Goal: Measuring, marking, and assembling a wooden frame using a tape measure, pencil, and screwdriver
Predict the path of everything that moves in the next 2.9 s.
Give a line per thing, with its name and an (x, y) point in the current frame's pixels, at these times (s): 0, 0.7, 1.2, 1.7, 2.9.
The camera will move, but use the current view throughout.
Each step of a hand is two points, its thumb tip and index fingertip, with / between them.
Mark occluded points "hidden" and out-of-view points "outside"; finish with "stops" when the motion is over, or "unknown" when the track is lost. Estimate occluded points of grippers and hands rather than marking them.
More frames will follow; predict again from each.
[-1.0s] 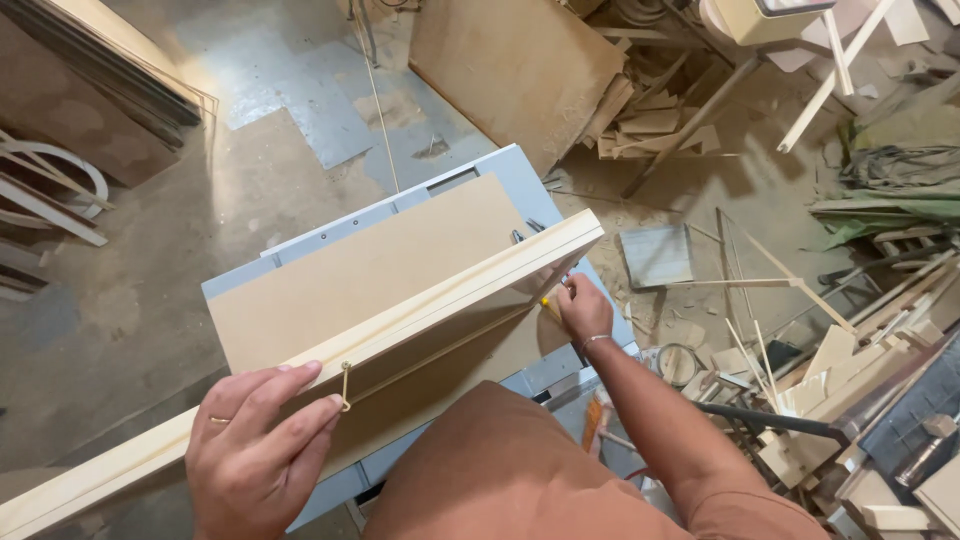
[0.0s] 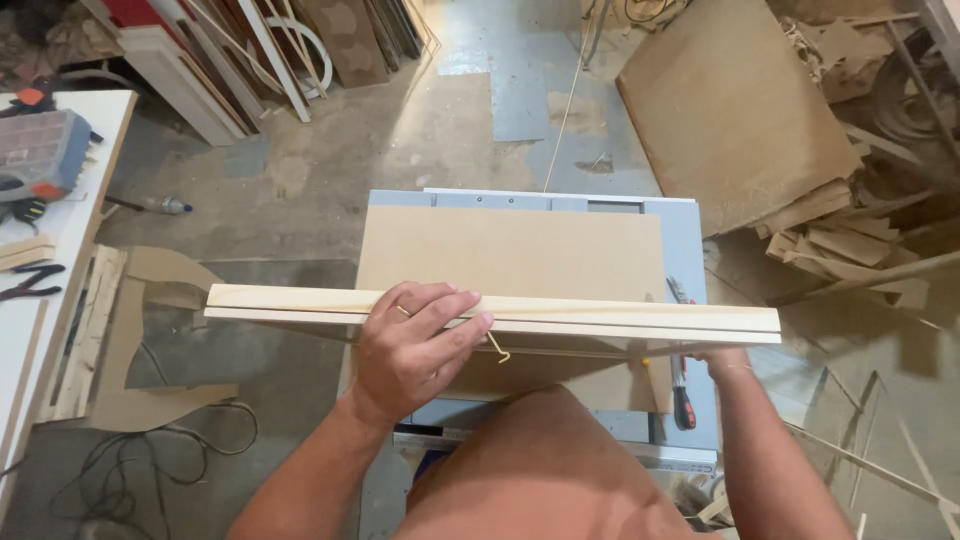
pine wooden frame with brass hook: (492, 318) (433, 322) (416, 333) (422, 330) (438, 336)
yellow-handled pliers: hidden (529, 390) (508, 392) (506, 393) (526, 393)
left hand: (485, 333)/(490, 322) (470, 321)/(472, 323) (456, 337)/(464, 337) (467, 344)/(470, 335) (498, 397)/(479, 370)
right hand: (711, 296)/(711, 275) (511, 400)/(510, 371) (489, 395)/(491, 363) (479, 384)/(483, 357) (517, 389)/(508, 389)

